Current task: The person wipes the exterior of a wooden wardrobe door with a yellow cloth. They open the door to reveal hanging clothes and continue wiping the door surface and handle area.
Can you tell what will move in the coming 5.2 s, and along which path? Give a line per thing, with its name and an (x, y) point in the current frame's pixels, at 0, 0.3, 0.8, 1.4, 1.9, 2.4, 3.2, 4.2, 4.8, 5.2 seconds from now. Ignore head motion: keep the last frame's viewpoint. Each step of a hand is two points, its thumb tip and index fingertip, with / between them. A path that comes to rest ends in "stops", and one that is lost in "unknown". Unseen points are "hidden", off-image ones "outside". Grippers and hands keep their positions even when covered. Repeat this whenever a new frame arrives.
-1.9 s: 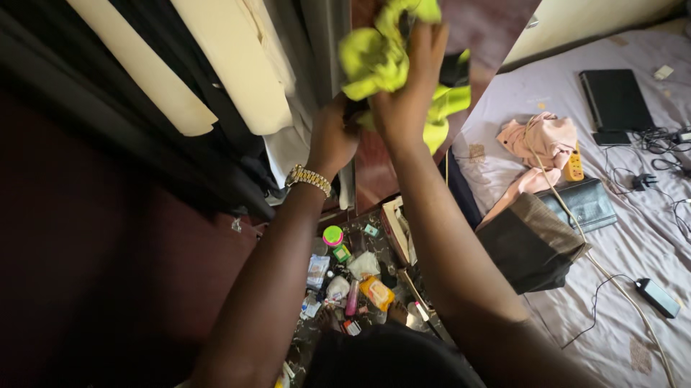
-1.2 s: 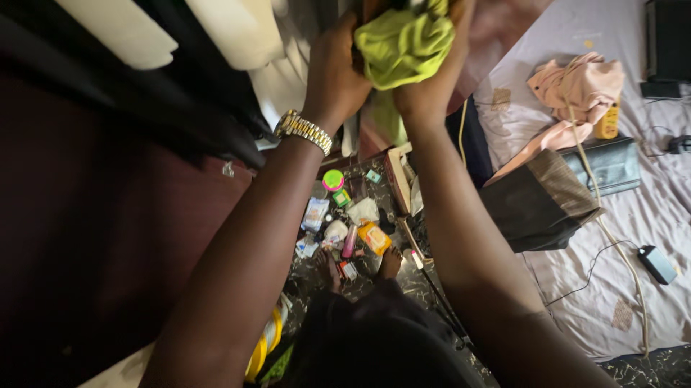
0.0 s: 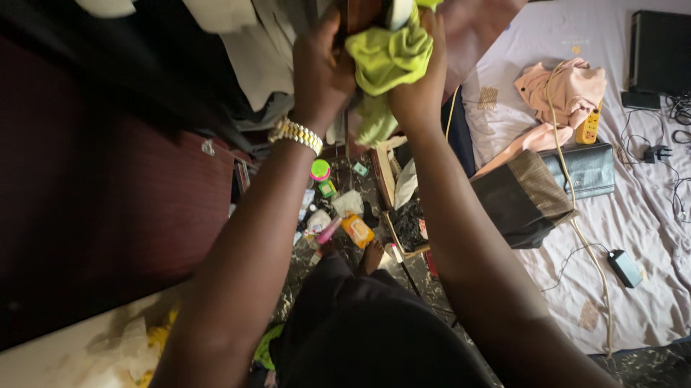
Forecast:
yellow-green cloth: (389, 63) (407, 56) (411, 92) (423, 87) (431, 75) (438, 52) (372, 99) (433, 94) (461, 68) (492, 4)
red-brown wooden wardrobe door: (459, 43) (468, 6) outside outside outside outside outside outside outside outside
left hand: (361, 38)/(360, 16) (368, 45)/(373, 25) (398, 57)/(398, 37) (382, 67)/(382, 54) (378, 73)/(388, 52) (380, 80)/(387, 50) (355, 57)/(376, 65) (397, 78)/(395, 72) (397, 83)/(385, 82) (390, 79)/(363, 89)
right hand: (378, 43)/(406, 7) (397, 38)/(425, 5) (396, 81)/(421, 64) (403, 80)/(438, 53) (415, 63)/(447, 38) (392, 55)/(439, 3) (349, 107)/(405, 49) (390, 88)/(440, 61) (423, 73)/(445, 44) (440, 52)/(459, 25)

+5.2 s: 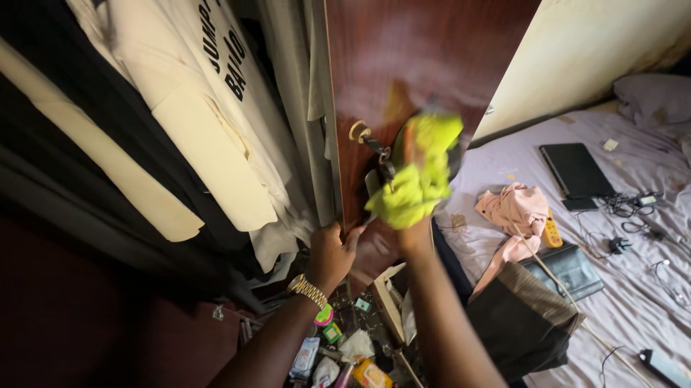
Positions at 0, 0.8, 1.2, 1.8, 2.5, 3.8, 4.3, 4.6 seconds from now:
yellow-green cloth: (419, 170) (436, 100) (386, 151) (388, 165) (374, 145) (379, 153) (400, 184) (428, 108)
red-brown wooden wardrobe door: (405, 97) (389, 101) (387, 90) (394, 94) (395, 68) (398, 54) (399, 62) (402, 43)
left hand: (363, 228)/(345, 238) (344, 207)/(334, 206) (342, 206)/(331, 213) (340, 208)/(331, 214) (332, 206)/(326, 202) (424, 49)/outside (415, 38)/outside (422, 38)/outside
right hand: (395, 202)/(402, 185) (416, 110)/(441, 83) (369, 154)/(380, 124) (356, 178)/(397, 136) (344, 162)/(369, 105) (357, 158)/(396, 125) (380, 179)/(405, 160) (405, 97)/(437, 67)

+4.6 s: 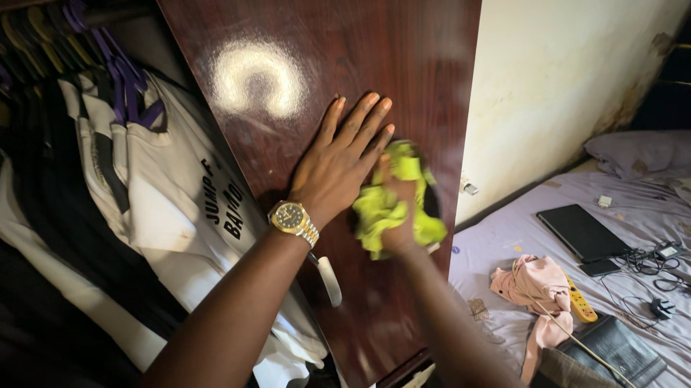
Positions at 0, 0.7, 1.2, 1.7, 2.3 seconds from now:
yellow-green cloth: (397, 202) (399, 193) (369, 234) (404, 243) (438, 138)
red-brown wooden wardrobe door: (351, 167) (363, 163) (356, 160) (356, 153) (365, 153)
left hand: (366, 161)/(389, 122) (375, 157)/(397, 115) (382, 160)/(389, 114) (394, 171)/(385, 105) (329, 128)/(325, 73)
right hand: (374, 196)/(396, 167) (377, 199)/(379, 183) (349, 251)/(359, 218) (381, 237)/(400, 206) (422, 118)/(449, 88)

